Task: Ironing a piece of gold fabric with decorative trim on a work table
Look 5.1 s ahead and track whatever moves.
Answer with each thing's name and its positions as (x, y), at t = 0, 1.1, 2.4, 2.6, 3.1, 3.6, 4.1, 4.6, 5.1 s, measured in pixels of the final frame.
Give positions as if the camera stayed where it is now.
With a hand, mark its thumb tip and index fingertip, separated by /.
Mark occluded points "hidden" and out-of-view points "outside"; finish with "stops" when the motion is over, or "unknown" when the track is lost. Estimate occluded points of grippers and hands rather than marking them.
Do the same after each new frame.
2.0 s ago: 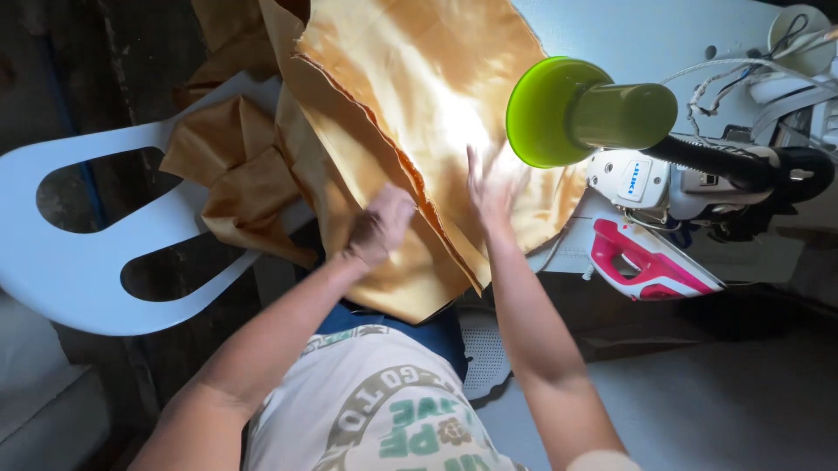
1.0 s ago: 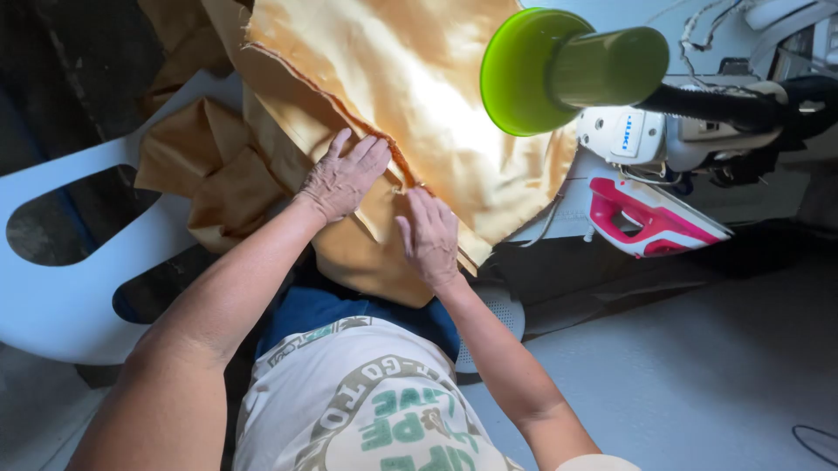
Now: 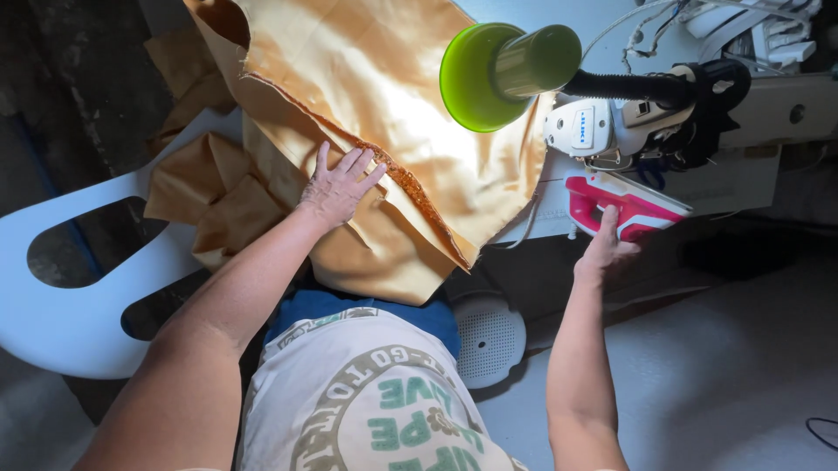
gold satin fabric with trim: (386, 137) (375, 128) (366, 106) (374, 109) (372, 114) (367, 102) (366, 104) (369, 113) (369, 106)
pink and white iron: (622, 209) (402, 192) (384, 163) (386, 161) (383, 173) (381, 165) (380, 162) (382, 165) (372, 148)
left hand: (350, 192)/(383, 167) (330, 160)/(353, 135) (298, 49)/(262, 21) (277, 17)/(273, 23) (329, 152)/(346, 107) (324, 149)/(355, 88) (320, 140)/(333, 109) (318, 147)/(325, 104) (319, 150)/(327, 97)
right hand: (604, 222)/(631, 228) (378, 199)/(386, 167) (358, 166)/(361, 126) (356, 172)/(361, 132) (357, 181)/(365, 133) (362, 167)/(368, 135) (357, 161)/(367, 129) (361, 162)/(371, 130) (358, 150)/(363, 121)

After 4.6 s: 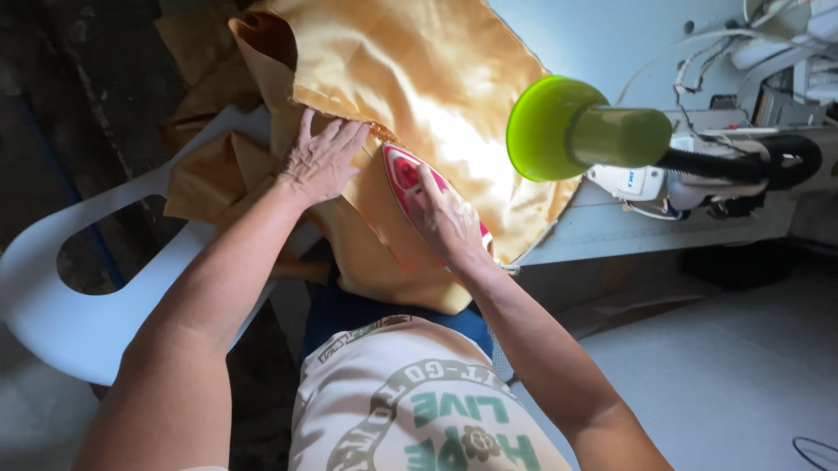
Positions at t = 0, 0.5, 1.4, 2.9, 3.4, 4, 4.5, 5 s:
gold satin fabric with trim: (409, 131) (409, 124) (413, 136) (418, 156) (417, 147) (421, 143) (429, 148) (425, 159)
pink and white iron: (429, 199) (421, 182) (440, 197) (458, 233) (441, 203) (431, 194) (440, 203) (469, 246)
left hand: (354, 163)/(364, 120) (355, 165)/(368, 113) (360, 164)/(366, 114) (403, 146)/(362, 119) (384, 139)/(365, 116) (364, 134)/(364, 121) (377, 134)/(365, 117) (394, 143)/(364, 113)
right hand: (406, 191)/(417, 158) (404, 180)/(410, 149) (421, 201)/(431, 172) (438, 232)/(451, 203) (420, 208)/(431, 178) (408, 194)/(420, 169) (413, 199)/(425, 180) (446, 245)/(461, 218)

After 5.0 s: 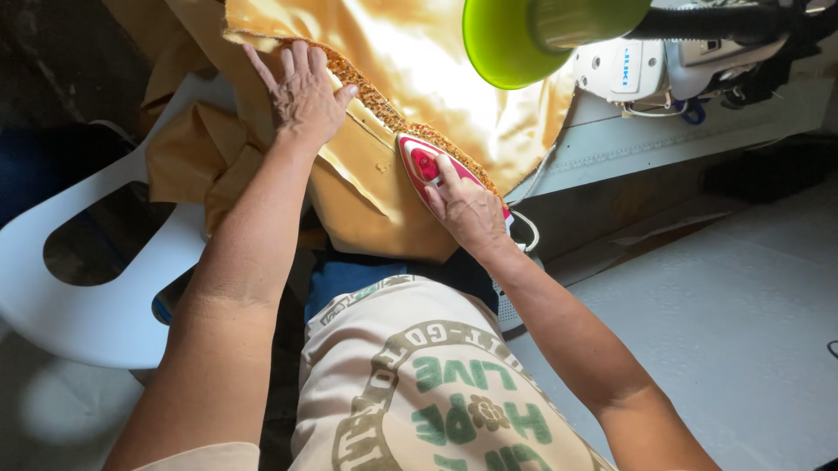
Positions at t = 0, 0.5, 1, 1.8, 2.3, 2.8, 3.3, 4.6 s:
gold satin fabric with trim: (393, 98) (398, 91) (419, 106) (400, 105) (392, 101) (372, 95) (374, 103) (387, 88)
pink and white iron: (448, 183) (425, 154) (513, 224) (684, 141) (677, 150) stops
left hand: (355, 85)/(316, 55) (359, 107)/(337, 69) (400, 174)/(389, 117) (365, 231)/(366, 188) (333, 196)/(349, 178) (359, 178)/(357, 193) (389, 174)/(384, 147) (365, 157)/(355, 104)
right hand: (427, 188)/(438, 155) (393, 155)/(404, 120) (507, 223)/(534, 207) (667, 163)/(669, 172) (481, 92)/(504, 83) (430, 41)/(449, 32) (435, 19)/(448, 16) (370, 137)/(365, 100)

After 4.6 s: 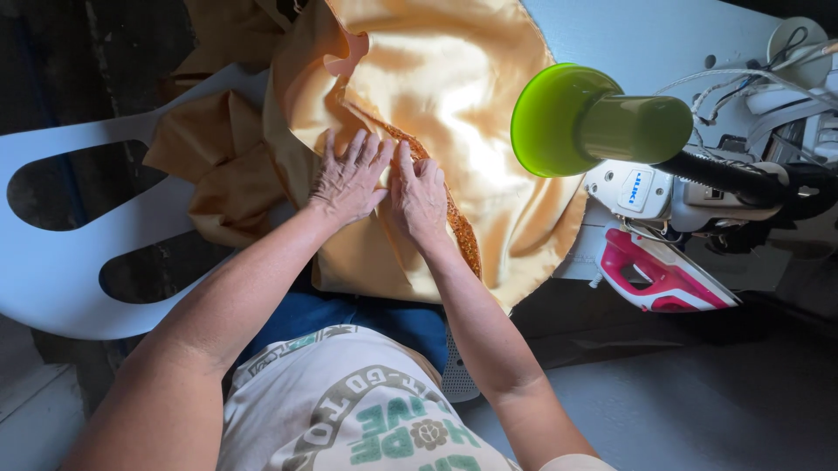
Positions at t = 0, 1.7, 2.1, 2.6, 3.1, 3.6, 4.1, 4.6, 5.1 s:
gold satin fabric with trim: (426, 137) (426, 143) (439, 146) (437, 168) (425, 149) (426, 139) (427, 126) stops
pink and white iron: (660, 273) (660, 273) (660, 273) (660, 279) (476, 277) (423, 188) (424, 180) (417, 157) (407, 142)
left hand: (383, 191)/(392, 142) (393, 188)/(387, 123) (392, 193)/(402, 115) (392, 188)/(396, 115) (399, 180)/(402, 111) (368, 108)/(388, 104) (384, 92)/(369, 69) (372, 85)/(362, 71) (365, 84)/(359, 84)
right hand: (394, 174)/(402, 141) outside/(539, 1) (531, 236)/(544, 223) (637, 279)/(634, 290) (484, 294)/(501, 251) (402, 173)/(414, 147) (407, 166)/(422, 136) (399, 151)/(412, 120) (394, 145)/(403, 112)

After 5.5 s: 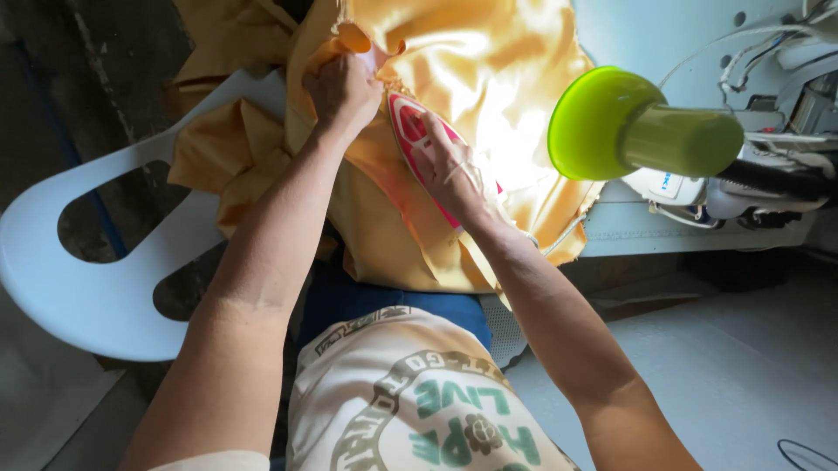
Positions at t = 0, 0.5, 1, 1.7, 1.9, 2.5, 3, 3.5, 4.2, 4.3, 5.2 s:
pink and white iron: (436, 157) (425, 146) (424, 137) (407, 140) (397, 142) (412, 137) (450, 190) (439, 158) (445, 170) (442, 163) (434, 158)
left hand: (375, 82)/(369, 81) (359, 74)/(343, 39) (363, 74)/(352, 70) (317, 210)/(304, 193) (387, 155)/(360, 103) (383, 120)/(366, 74) (375, 122)/(373, 77) (387, 85)/(379, 54) (379, 86)/(372, 92) (379, 86)/(371, 90) (380, 86)/(379, 59)
right hand: (418, 146)/(419, 116) (402, 131)/(410, 97) (399, 122)/(405, 89) (381, 121)/(386, 91) (379, 117)/(388, 95) (404, 116)/(409, 98) (441, 179)/(455, 144) (418, 150)/(431, 117) (429, 162)/(438, 133) (424, 153)/(427, 129) (415, 149)/(418, 123)

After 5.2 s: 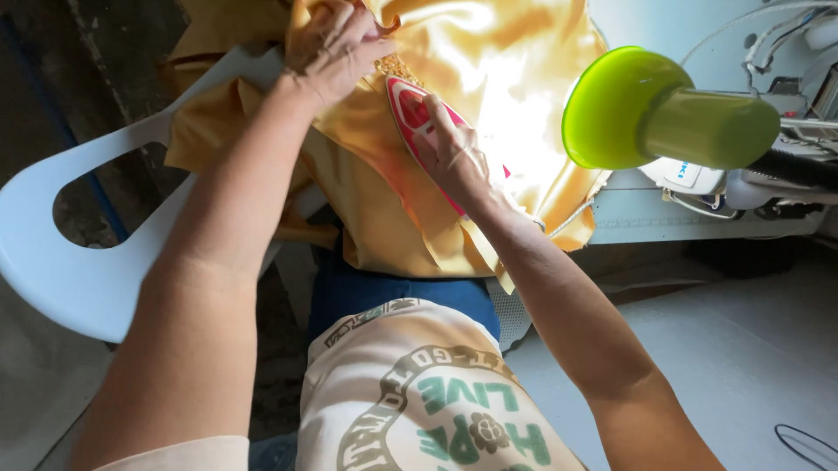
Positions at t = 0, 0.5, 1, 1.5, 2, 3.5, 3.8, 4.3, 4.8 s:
gold satin fabric with trim: (452, 107) (450, 98) (459, 106) (438, 105) (430, 119) (437, 112) (440, 120) (445, 129) (448, 130)
pink and white iron: (439, 144) (427, 126) (418, 119) (406, 125) (393, 119) (413, 126) (409, 128) (431, 159) (428, 149)
left hand: (381, 66)/(381, 37) (350, 59)/(375, 30) (329, 83)/(330, 107) (335, 110)/(324, 120) (319, 124)/(272, 109) (373, 99)/(329, 47) (367, 95)/(322, 45) (371, 95)/(334, 48) (390, 102)/(368, 49)
right hand: (418, 134)/(422, 106) (402, 116)/(408, 82) (398, 110)/(404, 73) (385, 110)/(387, 74) (377, 106)/(375, 77) (397, 104)/(401, 80) (395, 98)/(396, 84) (414, 141)/(419, 113) (415, 131)/(418, 126)

